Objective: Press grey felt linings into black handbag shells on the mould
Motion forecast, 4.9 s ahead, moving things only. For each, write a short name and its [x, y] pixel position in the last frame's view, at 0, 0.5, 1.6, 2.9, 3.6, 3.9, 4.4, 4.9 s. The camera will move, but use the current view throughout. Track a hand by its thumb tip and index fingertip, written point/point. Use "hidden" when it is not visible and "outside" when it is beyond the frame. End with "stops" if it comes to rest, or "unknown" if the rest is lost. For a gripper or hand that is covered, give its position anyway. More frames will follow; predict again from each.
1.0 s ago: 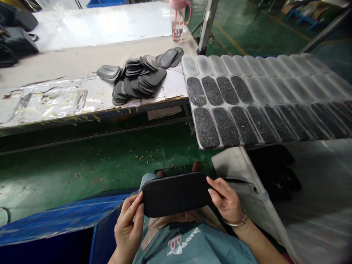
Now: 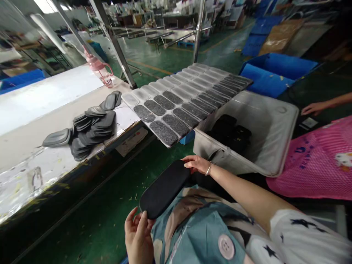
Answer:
black handbag shell: [165, 188] [165, 188] [166, 188] [167, 189] [169, 197] [171, 192] [167, 187] [165, 187]
left hand: [144, 211]/[138, 206] [146, 212]/[141, 202] [144, 211]/[142, 204] [143, 213]/[142, 205] [145, 214]/[145, 205] [145, 213]/[146, 204] [146, 212]/[140, 206] [146, 212]/[140, 206]
right hand: [184, 165]/[181, 161] [185, 165]/[183, 161] [194, 187]/[189, 200] [171, 199]/[172, 203] [176, 205]/[162, 216] [172, 204]/[172, 219] [170, 200]/[172, 201] [170, 201]/[169, 201]

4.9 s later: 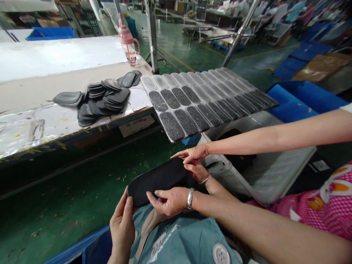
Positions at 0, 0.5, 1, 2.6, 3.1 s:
right hand: [158, 196]/[157, 196] [161, 192]/[161, 196] [159, 195]/[150, 199] [153, 206]/[132, 201] [164, 172]/[142, 171]

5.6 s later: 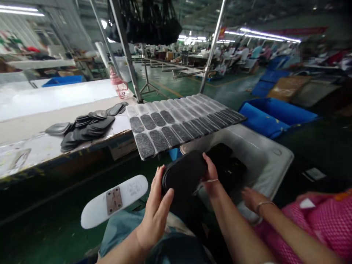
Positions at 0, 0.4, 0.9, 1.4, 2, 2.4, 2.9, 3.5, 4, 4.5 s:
black handbag shell: [185, 176] [179, 228] [176, 231] [174, 224] [174, 225] [176, 226] [176, 220] [176, 222] [179, 224] [178, 220]
left hand: [170, 191]/[163, 170] [163, 240]/[160, 213] [160, 237]/[160, 213] [161, 229]/[166, 217] [162, 208]/[165, 194] [164, 201]/[166, 189] [167, 192]/[168, 178] [170, 184]/[173, 179] [171, 182]/[175, 178] [161, 185]/[168, 180]
right hand: [211, 165]/[210, 176] [181, 176]/[172, 176] [188, 219]/[187, 198] [185, 215]/[184, 200] [181, 205]/[183, 186] [181, 200]/[181, 178] [181, 196]/[180, 176] [180, 191]/[176, 178] [187, 205]/[188, 186] [187, 202]/[186, 195]

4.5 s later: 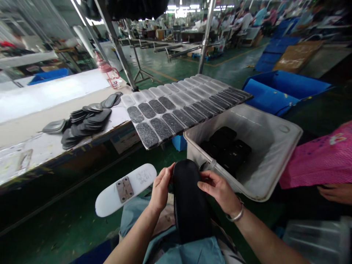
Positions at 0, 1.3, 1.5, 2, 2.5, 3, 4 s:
left hand: [168, 169]/[175, 164] [182, 178]/[179, 179] [179, 175]/[179, 176] [178, 174]/[178, 182] [183, 160]/[194, 162] [180, 161]/[192, 166] [180, 162]/[193, 166]
right hand: [197, 182]/[195, 176] [195, 178]/[204, 181] [199, 167]/[199, 180] [194, 170]/[189, 161] [195, 168]/[198, 167] [195, 187]/[194, 190] [188, 179]/[185, 178]

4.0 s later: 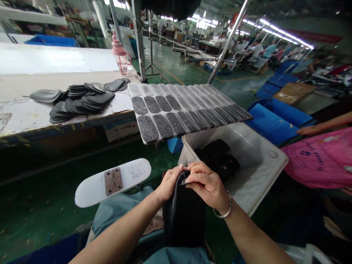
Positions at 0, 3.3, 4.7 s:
black handbag shell: [186, 208] [196, 210] [195, 209]
left hand: [182, 165]/[193, 173] [178, 219]/[174, 200] [187, 186]/[189, 177]
right hand: [188, 185]/[187, 184] [207, 179]/[205, 166] [208, 186]/[206, 173]

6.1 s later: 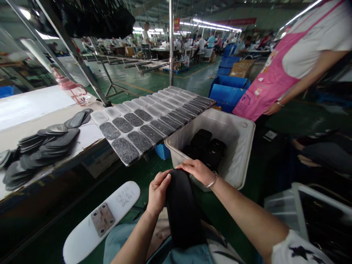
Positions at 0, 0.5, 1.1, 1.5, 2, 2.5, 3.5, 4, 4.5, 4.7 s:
black handbag shell: [182, 208] [183, 207] [183, 206] [180, 207] [180, 206] [182, 206] [188, 210] [195, 212] [190, 223] [192, 225]
left hand: [171, 175]/[173, 171] [168, 174]/[171, 169] [172, 190]/[175, 187] [165, 189]/[162, 176] [167, 187]/[167, 175] [169, 183]/[173, 174] [180, 187]/[180, 181] [190, 200]/[191, 196] [184, 204]/[183, 195] [185, 205]/[183, 195]
right hand: [180, 167]/[176, 170] [188, 182]/[183, 178] [190, 183]/[187, 176] [183, 189]/[181, 179] [188, 181]/[186, 179] [187, 176]/[184, 173] [189, 172]/[189, 173] [197, 180]/[194, 176] [190, 172]/[189, 177] [212, 198]/[209, 190]

